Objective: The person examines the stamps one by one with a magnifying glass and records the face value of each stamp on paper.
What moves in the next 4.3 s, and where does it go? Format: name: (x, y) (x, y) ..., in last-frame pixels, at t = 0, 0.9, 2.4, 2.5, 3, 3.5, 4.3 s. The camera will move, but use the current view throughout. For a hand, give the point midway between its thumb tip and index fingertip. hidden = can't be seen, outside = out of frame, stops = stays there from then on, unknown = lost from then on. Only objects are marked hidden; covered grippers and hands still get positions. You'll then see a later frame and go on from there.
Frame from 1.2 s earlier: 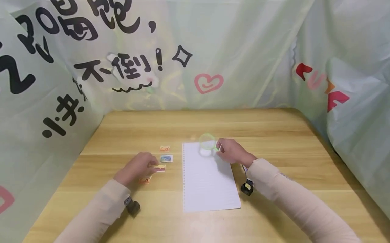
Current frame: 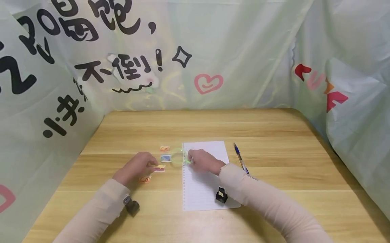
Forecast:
green magnifying glass: (182, 159) (170, 170) (200, 149) (203, 148) (222, 143) (237, 146) (256, 151)
left hand: (158, 169) (158, 170) (158, 170) (158, 169) (173, 166) (185, 163) (188, 166)
right hand: (192, 164) (181, 175) (211, 154) (214, 153) (232, 150) (246, 153) (265, 160)

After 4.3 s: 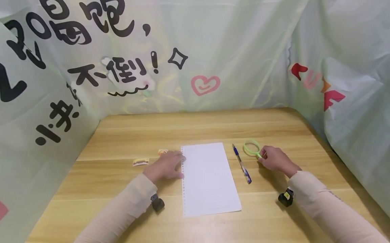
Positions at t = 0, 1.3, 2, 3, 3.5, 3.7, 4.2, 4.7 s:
green magnifying glass: (255, 152) (263, 155) (264, 160) stops
right hand: (264, 160) (269, 165) (264, 156) (242, 155) stops

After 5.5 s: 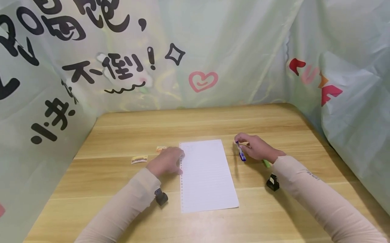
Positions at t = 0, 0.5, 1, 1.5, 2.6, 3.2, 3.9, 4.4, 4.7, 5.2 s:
blue ballpoint pen: (241, 151) (252, 136) (251, 139) (240, 142) (217, 139) (212, 140) (212, 139) (215, 138) stops
right hand: (241, 144) (242, 140) (241, 141) (228, 144) (207, 142) (204, 143) (204, 143) (207, 145) (206, 146) (209, 143)

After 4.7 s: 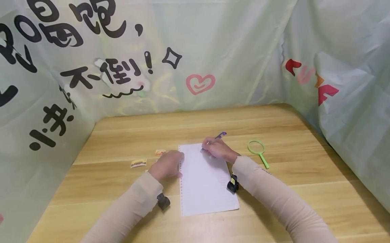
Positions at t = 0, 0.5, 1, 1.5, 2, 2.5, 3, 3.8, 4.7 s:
blue ballpoint pen: (214, 140) (215, 140) (217, 140) (221, 140) (221, 140) (225, 138) (229, 141) (235, 153) (238, 162)
right hand: (205, 148) (208, 145) (208, 147) (212, 146) (213, 145) (215, 144) (220, 143) (231, 146) (237, 152)

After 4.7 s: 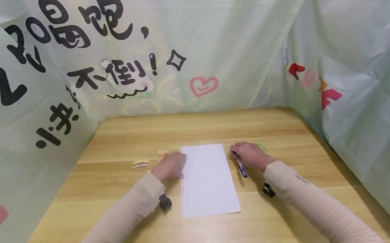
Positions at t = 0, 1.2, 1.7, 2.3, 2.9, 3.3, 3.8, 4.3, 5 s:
green magnifying glass: (262, 148) (262, 148) (262, 148) (262, 148) (262, 148) (263, 158) (260, 156) (257, 154) (239, 149)
left hand: (186, 173) (187, 169) (187, 170) (181, 165) (165, 164) stops
right hand: (239, 154) (238, 154) (247, 148) (262, 150) (268, 157) (267, 161) (268, 161) (265, 156) (246, 153)

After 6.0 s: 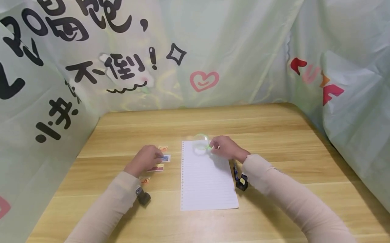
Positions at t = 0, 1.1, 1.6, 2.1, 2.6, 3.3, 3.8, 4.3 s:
green magnifying glass: (207, 145) (179, 156) (175, 159) (176, 158) (189, 151) (219, 140) (239, 140) (256, 144)
left hand: (165, 160) (165, 160) (163, 162) (164, 161) (163, 162) (163, 162) (167, 161) (180, 155)
right hand: (214, 150) (189, 159) (184, 163) (186, 160) (197, 153) (228, 145) (247, 145) (263, 151)

